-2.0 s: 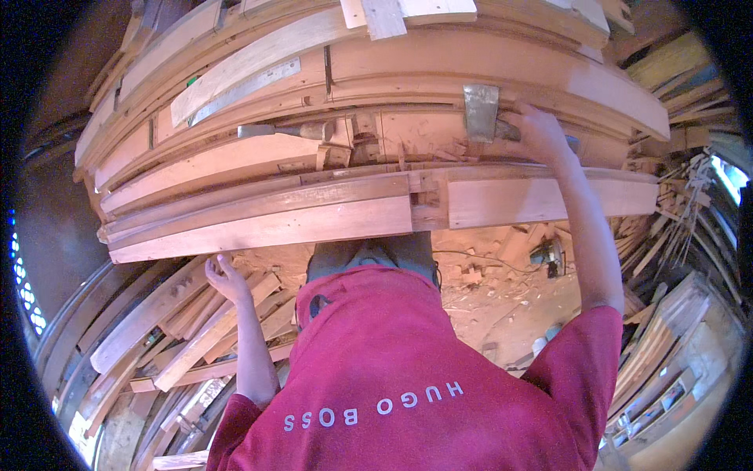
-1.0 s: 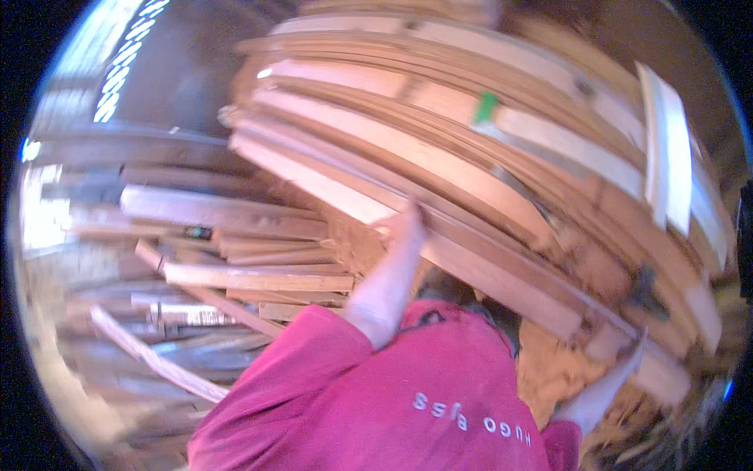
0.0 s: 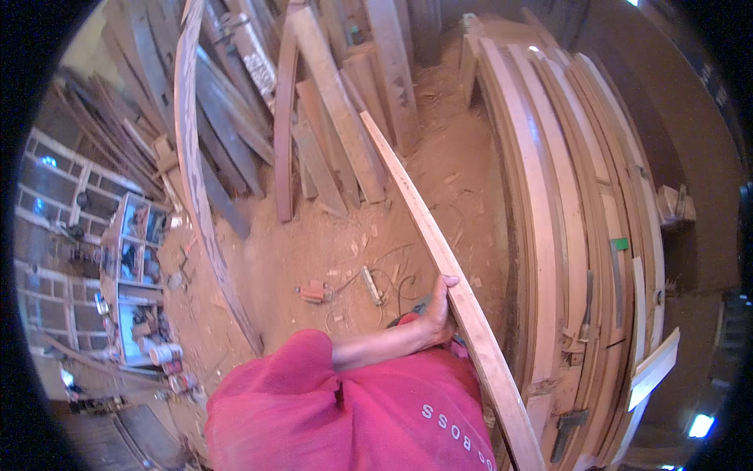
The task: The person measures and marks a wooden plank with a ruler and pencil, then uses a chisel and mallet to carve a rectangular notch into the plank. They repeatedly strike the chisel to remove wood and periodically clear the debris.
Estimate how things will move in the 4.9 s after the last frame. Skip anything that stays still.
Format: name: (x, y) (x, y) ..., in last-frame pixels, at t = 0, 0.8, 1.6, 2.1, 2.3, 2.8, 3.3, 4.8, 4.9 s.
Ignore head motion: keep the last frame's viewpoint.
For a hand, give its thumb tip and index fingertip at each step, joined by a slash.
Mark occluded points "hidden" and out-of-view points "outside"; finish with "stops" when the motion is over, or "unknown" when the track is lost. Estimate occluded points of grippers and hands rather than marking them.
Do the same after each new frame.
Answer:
long notched wooden plank: (476, 330) (399, 222) (239, 9) (222, 29) (209, 33) (227, 34) (234, 37) hidden hidden
left hand: (453, 277)/(470, 285) (309, 200)/(343, 196) (262, 110)/(252, 132) (246, 68)/(212, 62) (234, 68)/(205, 64) (242, 61)/(220, 57) (248, 61)/(227, 56) (448, 204)/(467, 189) (464, 213)/(492, 198)
right hand: (574, 381)/(571, 376) (552, 110)/(551, 115) unknown

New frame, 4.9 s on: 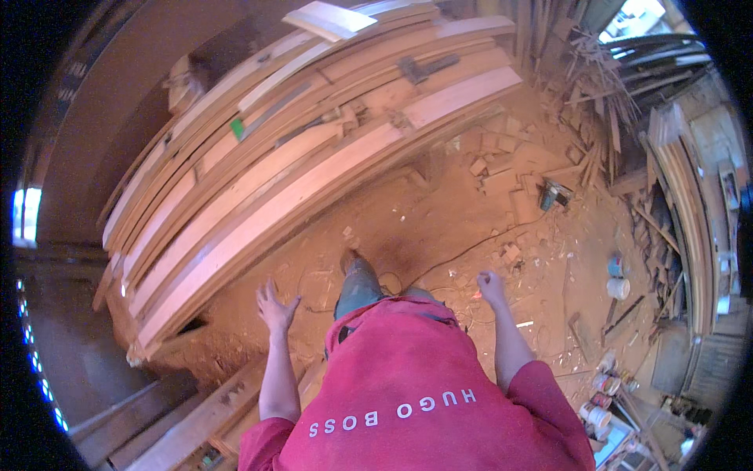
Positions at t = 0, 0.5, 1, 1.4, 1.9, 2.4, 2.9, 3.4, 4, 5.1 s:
long notched wooden plank: (335, 168) (335, 168) (335, 168) (365, 167) (383, 141) (377, 146) (354, 154) (366, 154) stops
steel try square ruler with green handle: (268, 113) (268, 113) (268, 113) (268, 113) (268, 113) (268, 113) (268, 113) (276, 114) (294, 152) (330, 124)
left hand: (297, 299)/(268, 282) (281, 237)/(264, 193) (274, 240)/(260, 196) (283, 240)/(273, 194) (287, 220)/(288, 196) (291, 216)/(288, 192) (270, 211)/(270, 187) (258, 138)/(258, 121) (286, 159)/(280, 163) (313, 139)/(314, 137)
right hand: (476, 276)/(479, 273) (458, 214)/(463, 213) (433, 138)/(436, 151) (432, 135)/(435, 148) (436, 101)/(453, 111) (434, 107)/(444, 117) (416, 123)/(427, 131) (440, 125)/(448, 130) (417, 104)/(422, 101) (413, 83)/(416, 79)

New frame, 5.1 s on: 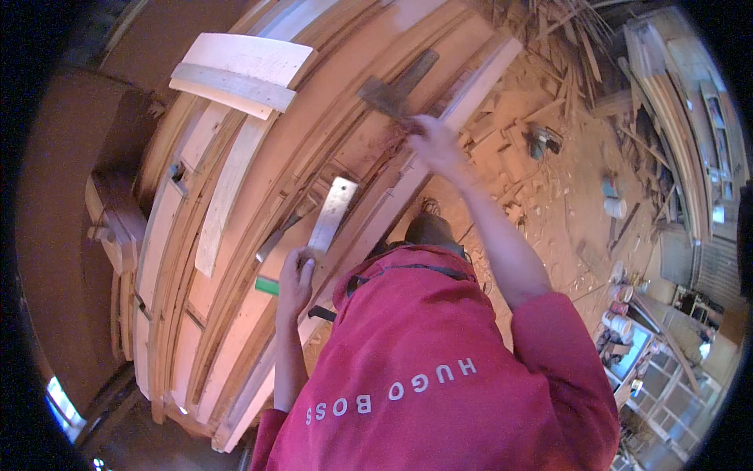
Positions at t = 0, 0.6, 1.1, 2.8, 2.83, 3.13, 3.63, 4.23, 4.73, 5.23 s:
steel try square ruler with green handle: (320, 235) (335, 203) (427, 188) (425, 180) stops
dark pencil: hidden (431, 139) (463, 132) (471, 124) stops
left hand: (310, 263)/(308, 254) (328, 206)/(322, 203) (406, 219)/(400, 224) (406, 198)/(404, 202) stops
right hand: (406, 140)/(405, 126) (423, 158)/(421, 149) (465, 143)/(453, 132) (474, 133)/(449, 125) (474, 133)/(449, 125) (472, 133)/(448, 125) (471, 132)/(448, 125) (474, 126)/(448, 124) (474, 126)/(449, 123) (472, 132)/(450, 124)

